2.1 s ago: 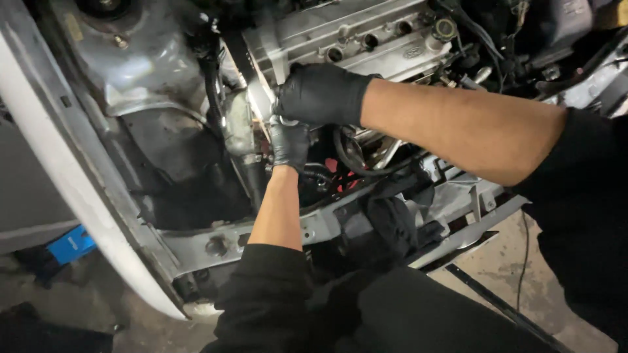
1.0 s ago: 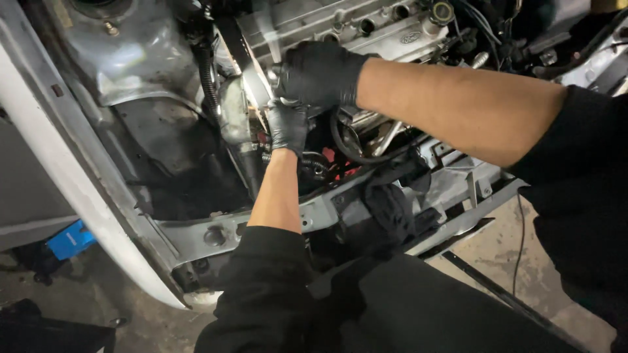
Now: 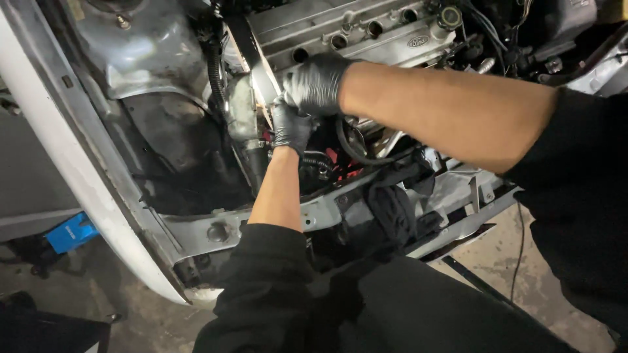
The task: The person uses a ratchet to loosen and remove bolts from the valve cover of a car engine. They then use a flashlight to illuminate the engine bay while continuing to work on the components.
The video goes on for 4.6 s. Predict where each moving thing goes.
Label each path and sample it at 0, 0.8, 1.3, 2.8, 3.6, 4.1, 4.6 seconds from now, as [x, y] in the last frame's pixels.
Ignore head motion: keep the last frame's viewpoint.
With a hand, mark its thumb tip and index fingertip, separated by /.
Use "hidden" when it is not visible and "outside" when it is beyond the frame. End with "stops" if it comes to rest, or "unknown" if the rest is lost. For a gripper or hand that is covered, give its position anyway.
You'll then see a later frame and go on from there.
chrome ratchet with black grip: [297, 86] [327, 51] [302, 67] [329, 94] [321, 92] [328, 94] [324, 97]
left hand: [291, 91]/[296, 81] [326, 144]/[306, 124] [332, 161]/[311, 143] [312, 116]/[315, 110] [311, 116]/[319, 110] [309, 115]/[315, 111] [306, 116]/[312, 110]
right hand: [291, 100]/[296, 98] [318, 84]/[316, 83] [298, 91]/[288, 86] [328, 122]/[327, 106] [325, 107]/[316, 103] [337, 106]/[329, 98] [332, 106]/[327, 99]

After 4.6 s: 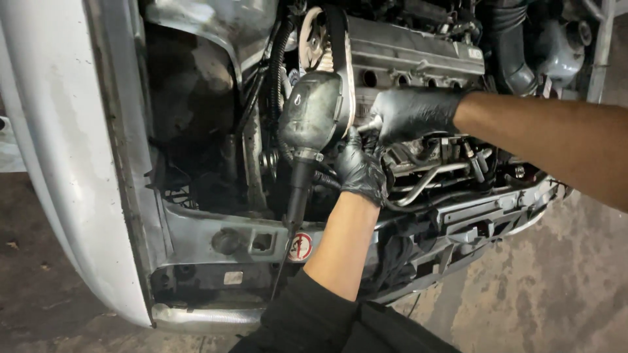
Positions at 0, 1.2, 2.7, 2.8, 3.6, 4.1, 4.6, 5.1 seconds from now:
chrome ratchet with black grip: [383, 119] [370, 75] [398, 20] [399, 14] [394, 23] outside [381, 10] outside
left hand: [351, 125]/[360, 122] [214, 327]/[211, 308] [334, 65]/[341, 14] [332, 72]/[340, 17] [319, 85]/[336, 66] [318, 74]/[314, 74] [313, 37]/[310, 28] [328, 38]/[338, 49]
right hand: [386, 132]/[382, 122] [378, 96]/[371, 88] [369, 43]/[361, 41] [359, 42]/[356, 48] [370, 8]/[362, 8] [356, 17]/[358, 34] [361, 34]/[362, 41] [368, 12]/[357, 4]

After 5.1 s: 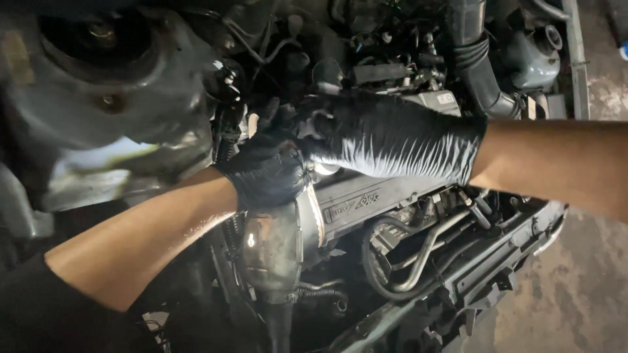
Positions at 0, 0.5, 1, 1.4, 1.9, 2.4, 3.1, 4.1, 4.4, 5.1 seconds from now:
chrome ratchet with black grip: [327, 118] [335, 107] [314, 101] [337, 106] [318, 104] [319, 111] [344, 141] [361, 137] [337, 115] [366, 153]
left hand: [300, 144]/[314, 152] [284, 144]/[304, 150] [285, 173]/[306, 165] [295, 163]/[312, 148] [281, 166]/[294, 154] [271, 145]/[285, 150] [288, 165]/[295, 170] [300, 182]/[308, 173] [300, 175]/[293, 169] [291, 195]/[304, 184]
right hand: [337, 151]/[323, 144] [331, 151]/[298, 139] [326, 150]/[300, 135] [327, 158]/[311, 153] [318, 165]/[298, 144] [317, 161]/[291, 149] [320, 157]/[312, 143] [353, 144]/[356, 142] [356, 113]/[349, 123] [395, 198]/[380, 184]

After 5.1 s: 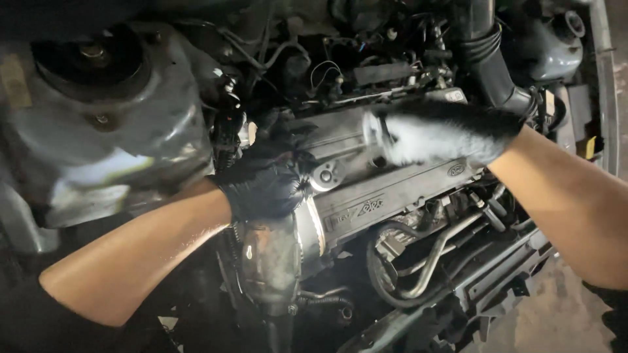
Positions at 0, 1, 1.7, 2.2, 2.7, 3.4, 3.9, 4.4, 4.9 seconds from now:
chrome ratchet with black grip: [371, 152] [365, 152] [355, 226] [361, 194] [336, 145] [315, 133] [306, 133] stops
left hand: [295, 198]/[308, 186] [291, 185]/[310, 175] [301, 200]/[302, 185] [293, 206]/[306, 189] [277, 169]/[283, 162] [276, 177]/[284, 175] [270, 173]/[272, 173] [268, 183]/[279, 175] [267, 185]/[256, 170]
right hand: [403, 197]/[386, 184] [381, 167]/[371, 130] [353, 228]/[355, 212] [375, 220]/[366, 164] [378, 197]/[347, 148] [316, 168]/[321, 161] [313, 166]/[311, 150] [327, 189]/[339, 188] [342, 175]/[346, 165]

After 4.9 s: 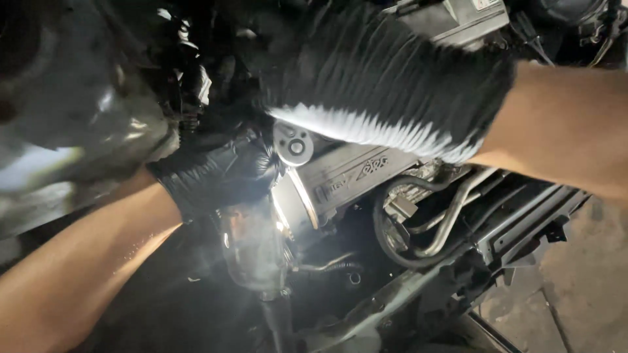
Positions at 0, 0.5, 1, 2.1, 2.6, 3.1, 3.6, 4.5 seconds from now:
chrome ratchet with black grip: [285, 83] [282, 83] [290, 84] [365, 92] [361, 31] outside [370, 29] [365, 35]
left hand: [256, 147]/[241, 131] [270, 151]/[270, 128] [284, 157]/[282, 146] [283, 153]/[275, 137] [253, 123]/[265, 66] [271, 107]/[266, 17] [289, 105]/[284, 95] [300, 81]/[275, 79]
right hand: [335, 130]/[340, 117] [364, 106]/[344, 90] [368, 82]/[354, 67] [342, 110]/[330, 88] [339, 60]/[325, 26] [289, 58]/[294, 45] [320, 59]/[316, 41] [339, 24]/[315, 4]

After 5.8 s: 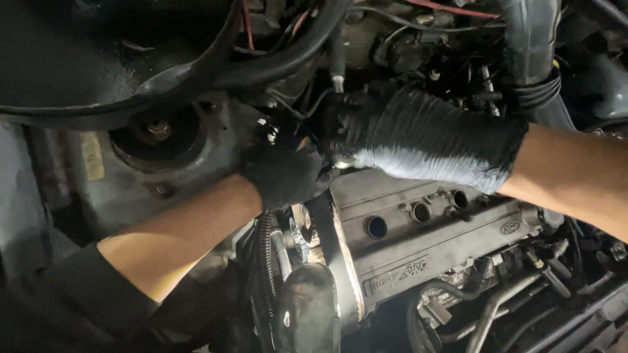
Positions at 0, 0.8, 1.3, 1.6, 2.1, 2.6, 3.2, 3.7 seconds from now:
chrome ratchet with black grip: [339, 96] [356, 114] [350, 93] [345, 116] [392, 146] [366, 112] [400, 168] [392, 143]
left hand: [337, 176]/[319, 168] [332, 173]/[322, 160] [324, 178]/[324, 168] [336, 174]/[323, 170] [335, 170]/[318, 165] [333, 172]/[322, 170] [339, 172]/[319, 164] [341, 174]/[329, 166]
right hand: [356, 160]/[357, 157] [345, 153]/[361, 142] [353, 156]/[386, 151] [354, 139]/[369, 145] [386, 163]/[389, 144] [391, 159]/[399, 159] [391, 178]/[383, 149] [353, 140]/[360, 162]

